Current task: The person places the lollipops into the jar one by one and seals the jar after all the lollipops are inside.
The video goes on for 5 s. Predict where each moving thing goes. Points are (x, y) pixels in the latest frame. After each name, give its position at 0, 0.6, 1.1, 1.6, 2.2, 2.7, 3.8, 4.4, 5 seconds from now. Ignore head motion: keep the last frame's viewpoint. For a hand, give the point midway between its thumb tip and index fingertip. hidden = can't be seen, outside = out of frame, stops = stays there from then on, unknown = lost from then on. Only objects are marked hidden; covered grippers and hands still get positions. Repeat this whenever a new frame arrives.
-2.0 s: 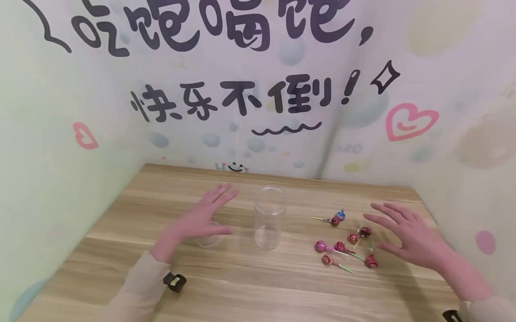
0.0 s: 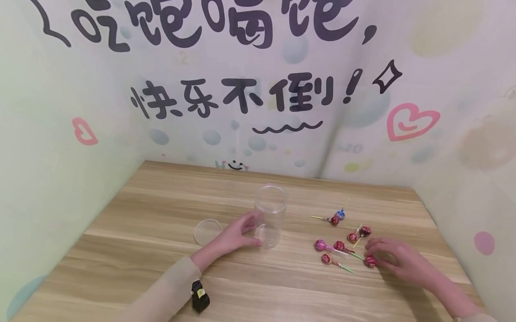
red lollipop: (370, 261) (369, 263) (367, 253) (352, 219) (311, 189) (277, 188) (264, 201) (262, 207) (261, 238)
right hand: (368, 258) (371, 262) (372, 252) (358, 219) (317, 187) (284, 185) (271, 197) (268, 200) (274, 189)

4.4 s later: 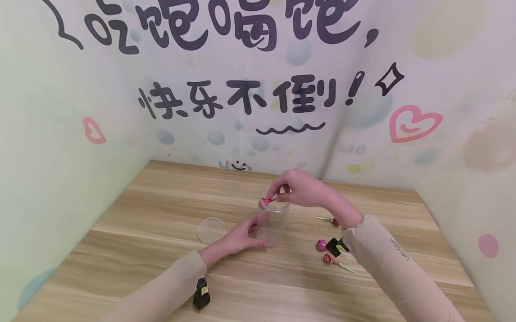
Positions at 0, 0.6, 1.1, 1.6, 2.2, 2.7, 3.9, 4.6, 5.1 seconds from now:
red lollipop: (264, 202) (263, 232) stops
red and orange lollipop: (329, 259) (329, 259) (329, 259) (329, 259) (329, 259) (329, 259) (327, 260) (326, 242) (318, 211)
right hand: (271, 198) (277, 188) (297, 192) (327, 214) (341, 246) (340, 257) (332, 265) (333, 245) (327, 215)

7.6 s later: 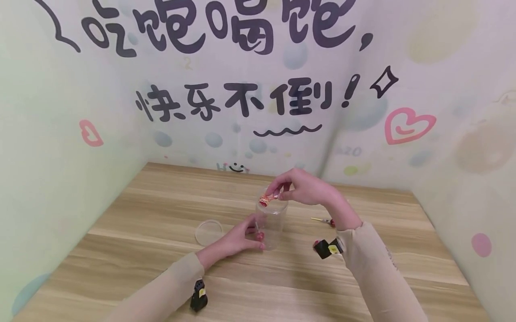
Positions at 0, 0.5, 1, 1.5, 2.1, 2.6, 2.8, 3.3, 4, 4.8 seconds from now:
red and orange lollipop: (265, 201) (264, 201) (264, 226) stops
right hand: (272, 197) (271, 196) (267, 196) (271, 191) (304, 196) (322, 215) (326, 222) (328, 241) (326, 249) (324, 250)

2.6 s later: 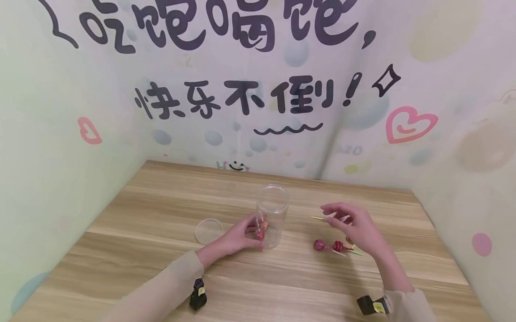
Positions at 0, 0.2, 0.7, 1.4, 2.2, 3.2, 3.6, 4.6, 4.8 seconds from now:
purple-pink lollipop: (319, 245) (319, 245) (319, 245) (320, 244) (320, 245) (324, 234) (316, 205) (276, 188) (272, 192)
right hand: (322, 215) (326, 222) (328, 240) (326, 248) (325, 249) (331, 236) (324, 208) (286, 188) (280, 192)

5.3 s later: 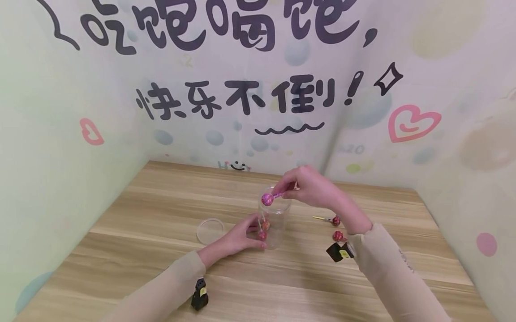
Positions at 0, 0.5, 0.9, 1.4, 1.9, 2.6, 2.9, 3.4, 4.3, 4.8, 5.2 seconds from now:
purple-pink lollipop: (268, 199) (267, 204) (267, 204) (276, 236) stops
right hand: (277, 197) (274, 200) (273, 200) (271, 198) (271, 198) (285, 187) (301, 191) (328, 207) (348, 237) (347, 240) (344, 242)

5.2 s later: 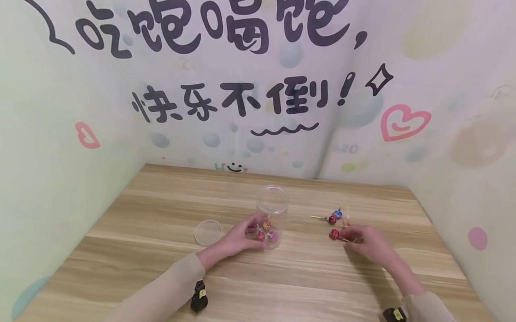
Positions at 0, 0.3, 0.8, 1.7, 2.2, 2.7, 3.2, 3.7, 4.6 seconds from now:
red lollipop with green stick: (335, 234) (335, 235) (334, 235) (317, 203) (298, 185) (273, 187) (264, 198) (265, 201) (265, 205)
right hand: (340, 240) (339, 240) (339, 240) (324, 204) (306, 186) (281, 186) (271, 196) (271, 197) (269, 201)

